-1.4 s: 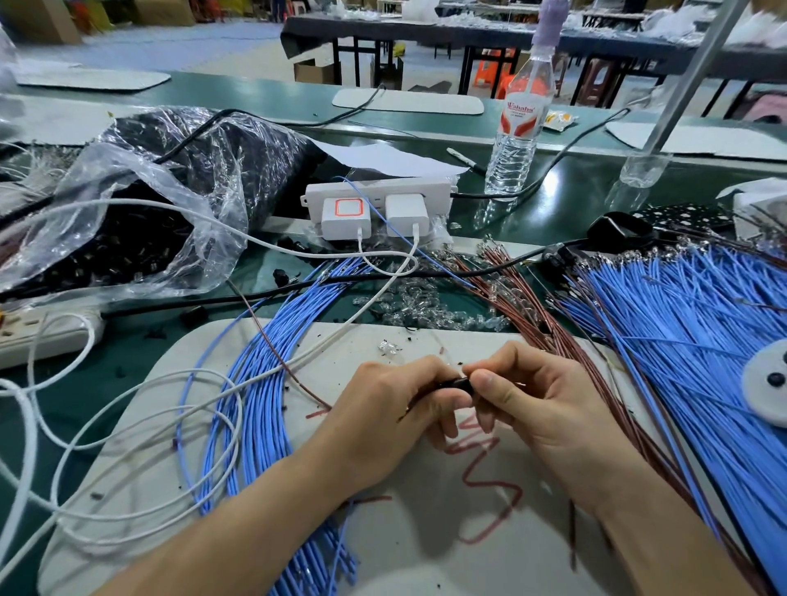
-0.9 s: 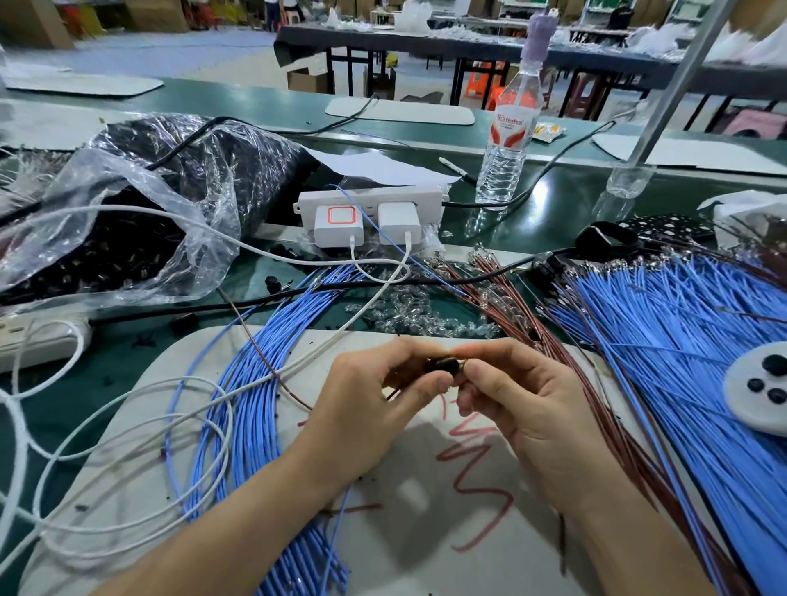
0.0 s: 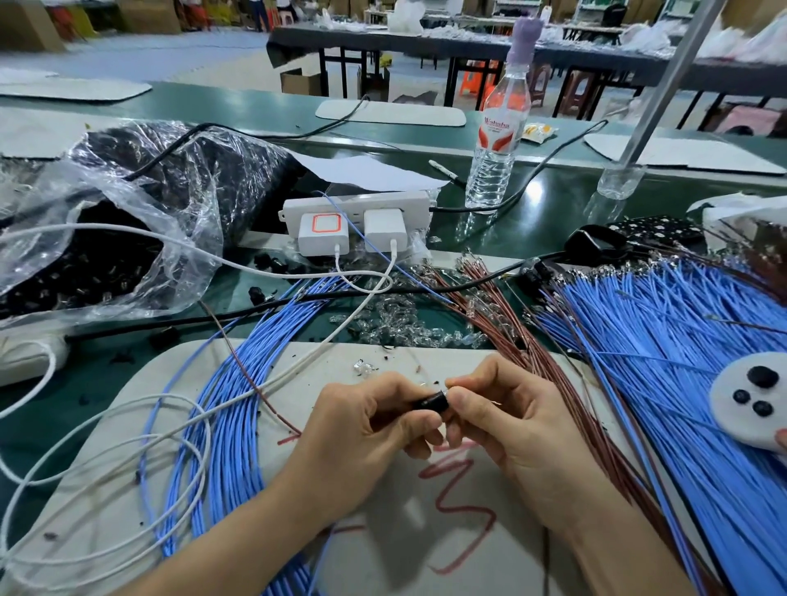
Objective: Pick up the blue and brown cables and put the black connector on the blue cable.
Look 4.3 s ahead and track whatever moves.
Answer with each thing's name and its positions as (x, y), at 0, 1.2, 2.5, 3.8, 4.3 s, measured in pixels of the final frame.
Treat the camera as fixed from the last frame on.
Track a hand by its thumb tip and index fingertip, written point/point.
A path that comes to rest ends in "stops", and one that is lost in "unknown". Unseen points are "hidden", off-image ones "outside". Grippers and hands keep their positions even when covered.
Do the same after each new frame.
black connector: (432, 403) (409, 383) (423, 394) (428, 404) (432, 406)
blue cable: (322, 553) (316, 546) (339, 528) (334, 535) (337, 536)
brown cable: (271, 407) (255, 411) (259, 405) (257, 411) (255, 410)
left hand: (439, 418)/(443, 411) (419, 389)/(435, 381) (429, 413)/(425, 395) (431, 424)/(426, 408) (434, 423)/(447, 391)
right hand: (449, 403)/(457, 403) (436, 392)/(445, 375) (442, 394)/(447, 389) (445, 400)/(449, 402) (441, 404)/(450, 405)

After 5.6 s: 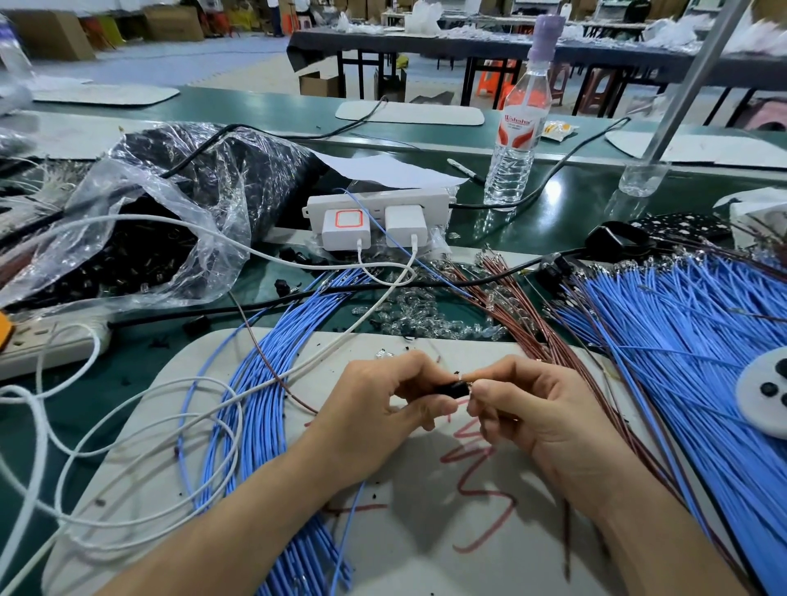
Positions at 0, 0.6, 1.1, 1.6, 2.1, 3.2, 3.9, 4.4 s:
left hand: (459, 404)/(457, 388) (461, 403)/(466, 380) (463, 391)/(476, 373) (465, 398)/(474, 391) (462, 392)/(472, 372) (460, 399)/(458, 378) (444, 394)/(453, 369) (453, 402)/(455, 383)
right hand: (474, 396)/(463, 393) (481, 373)/(468, 372) (489, 373)/(436, 377) (467, 384)/(433, 410) (455, 375)/(423, 396) (465, 378)/(467, 382) (468, 388)/(475, 366) (457, 392)/(456, 382)

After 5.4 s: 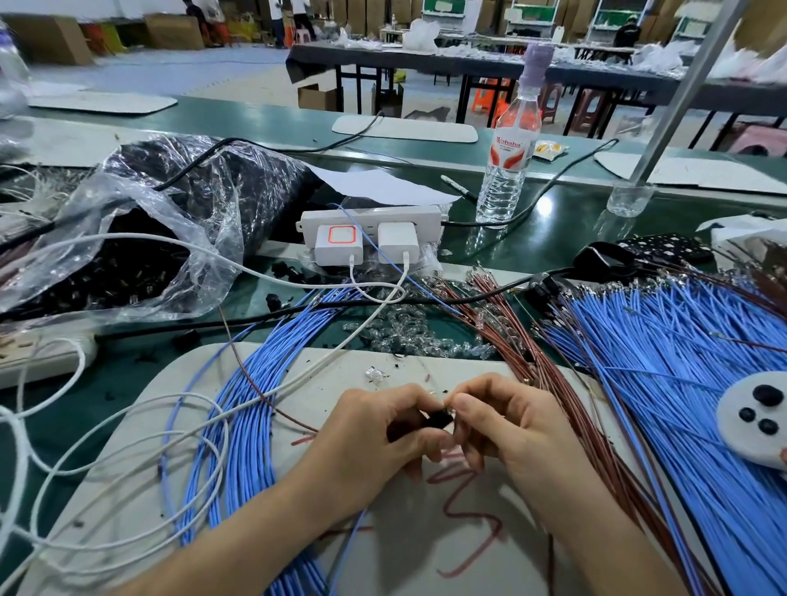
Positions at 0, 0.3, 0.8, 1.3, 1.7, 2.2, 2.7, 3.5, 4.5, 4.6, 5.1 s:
black connector: (437, 419) (437, 420) (434, 422) (438, 422) (434, 409) (425, 386) (440, 392) (443, 386) (451, 392) (461, 388) (452, 393)
blue cable: (354, 531) (354, 535) (348, 533) (353, 528) (334, 542) (336, 536) (336, 538) (367, 493) (390, 477) (392, 479) (391, 487)
brown cable: (277, 409) (276, 409) (271, 410) (277, 407) (274, 408) (277, 391) (286, 397) (303, 371) stops
small clear plastic insert: (450, 413) (451, 415) (449, 418) (450, 417) (452, 408) (449, 390) (460, 387) (446, 370) (474, 386) (477, 388) (469, 390)
left hand: (454, 436)/(451, 423) (453, 439)/(450, 425) (455, 438)/(449, 426) (458, 437)/(452, 427) (451, 420)/(450, 411) (424, 399)/(446, 380) (442, 400)/(460, 378) (434, 394)/(430, 376) (438, 401)/(444, 396) (440, 401)/(449, 388) (437, 407)/(446, 404)
right hand: (449, 399)/(444, 410) (449, 401)/(458, 421) (443, 403)/(461, 428) (443, 403)/(461, 423) (454, 400)/(459, 400) (449, 391)/(453, 390) (458, 395)/(458, 387) (431, 395)/(441, 373) (444, 402)/(442, 385) (450, 398)/(447, 381) (448, 403)/(444, 389)

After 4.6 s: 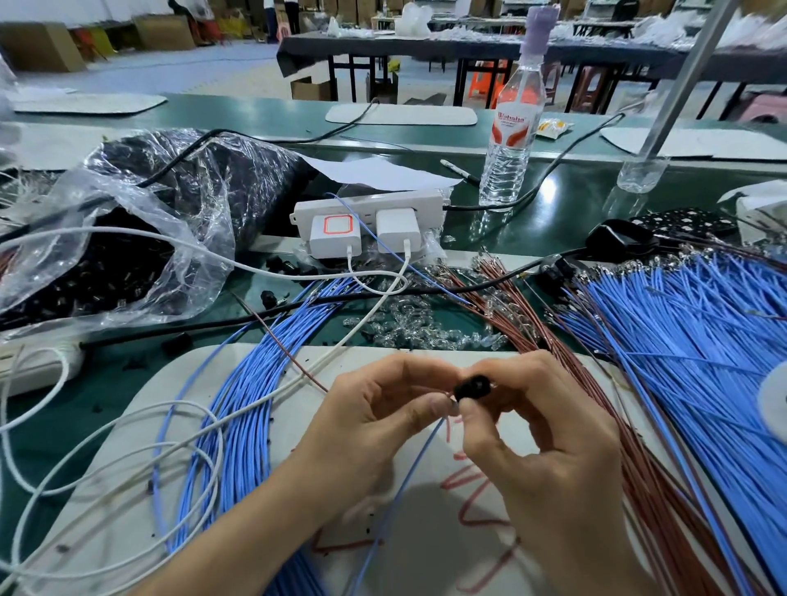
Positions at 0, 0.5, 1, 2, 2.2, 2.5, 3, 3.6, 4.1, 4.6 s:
black connector: (472, 387) (463, 393) (476, 384) (454, 389) (457, 386) (463, 395) (454, 391) (455, 388) (437, 398) (429, 393)
blue cable: (400, 492) (399, 500) (415, 482) (407, 499) (407, 510) (408, 510) (413, 512) (419, 510) (415, 513) (426, 519)
left hand: (450, 402)/(460, 386) (446, 408)/(456, 404) (450, 407)/(461, 379) (459, 404)/(473, 375) (458, 407)/(468, 372) (465, 412)/(479, 381) (458, 403)/(469, 374) (454, 392)/(472, 373) (438, 399)/(453, 401) (433, 395)/(438, 385)
right hand: (461, 398)/(457, 379) (459, 404)/(454, 388) (468, 393)/(465, 370) (440, 399)/(449, 405) (442, 400)/(448, 413) (439, 406)/(455, 420) (434, 413)/(450, 413) (434, 411)/(446, 417) (418, 422)/(436, 434) (420, 422)/(425, 420)

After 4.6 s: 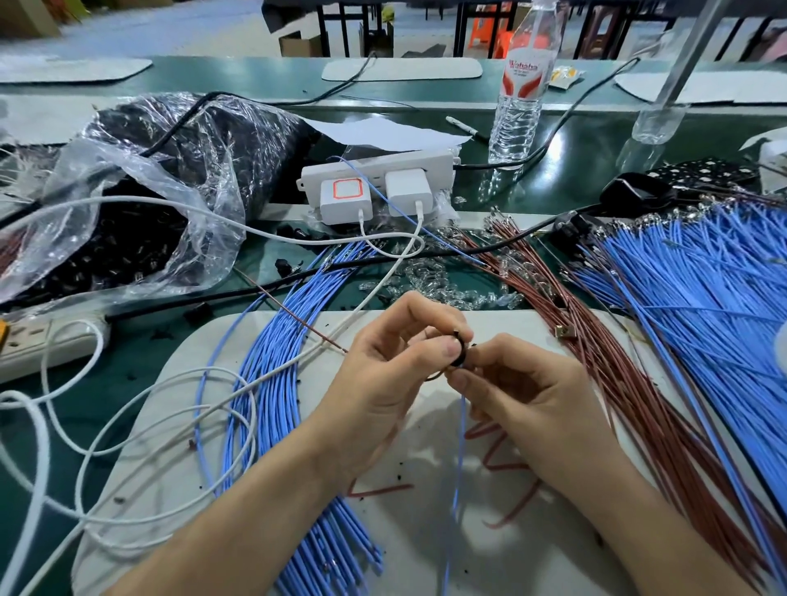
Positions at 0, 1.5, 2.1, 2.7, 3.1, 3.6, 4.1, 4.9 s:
black connector: (456, 351) (473, 340) (481, 347) (478, 350) (466, 335) (472, 348) (478, 364) (483, 368)
blue cable: (459, 467) (468, 478) (465, 487) (473, 492) (475, 469) (456, 469) (426, 509) (426, 511)
brown cable: (325, 338) (325, 346) (327, 345) (325, 344) (326, 330) (328, 330) (302, 386) (305, 385)
small clear plastic insert: hidden hidden hidden hidden (510, 330) (496, 341) (495, 357) (500, 365)
left hand: (462, 352)/(466, 343) (489, 355)/(493, 314) (493, 364)/(495, 313) (486, 364)/(491, 323) (486, 348)/(497, 322) (482, 363)/(485, 339) (492, 378)/(481, 355) (499, 373)/(481, 364)
right hand: (447, 380)/(451, 378) (465, 361)/(467, 364) (468, 360)/(466, 364) (468, 361)/(454, 346) (505, 340)/(499, 319) (503, 342)/(493, 329) (497, 352)/(494, 360) (495, 359)/(489, 369)

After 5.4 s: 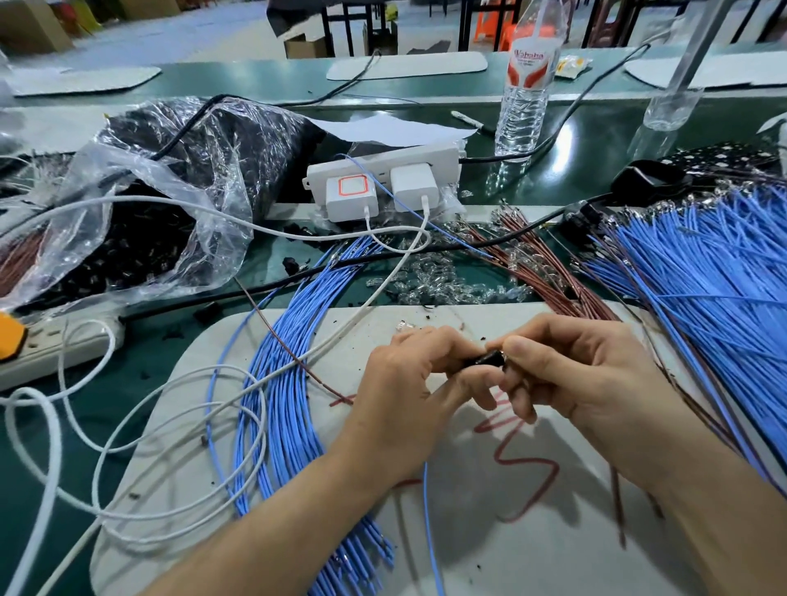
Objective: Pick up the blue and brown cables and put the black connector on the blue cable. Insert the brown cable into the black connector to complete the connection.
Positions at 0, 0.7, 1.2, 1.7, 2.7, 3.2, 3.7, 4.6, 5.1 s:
black connector: (488, 360) (492, 347) (497, 348) (485, 345) (481, 346) (484, 351) (485, 362) (588, 282) (786, 117)
blue cable: (427, 504) (432, 495) (426, 497) (399, 506) (385, 507) (383, 508) (380, 517) (389, 479) (711, 329)
brown cable: (314, 377) (316, 374) (313, 376) (314, 374) (300, 389) (301, 385) (307, 381) (334, 372) (728, 299)
small clear plastic insert: (503, 356) (507, 340) (504, 347) (499, 344) (491, 338) (494, 347) hidden hidden hidden
left hand: (504, 371)/(490, 366) (497, 353)/(505, 338) (487, 357)/(506, 342) (493, 350)/(504, 336) (482, 351)/(493, 347) (487, 358)/(499, 350) (491, 370)/(493, 365) (492, 354)/(504, 308) outside/(747, 560)
right hand: (510, 351)/(490, 363) (520, 325)/(498, 335) (511, 319)/(479, 363) (499, 331)/(454, 367) (495, 341)/(485, 333) (502, 351)/(489, 346) (500, 370)/(497, 366) (625, 251)/(559, 277) outside

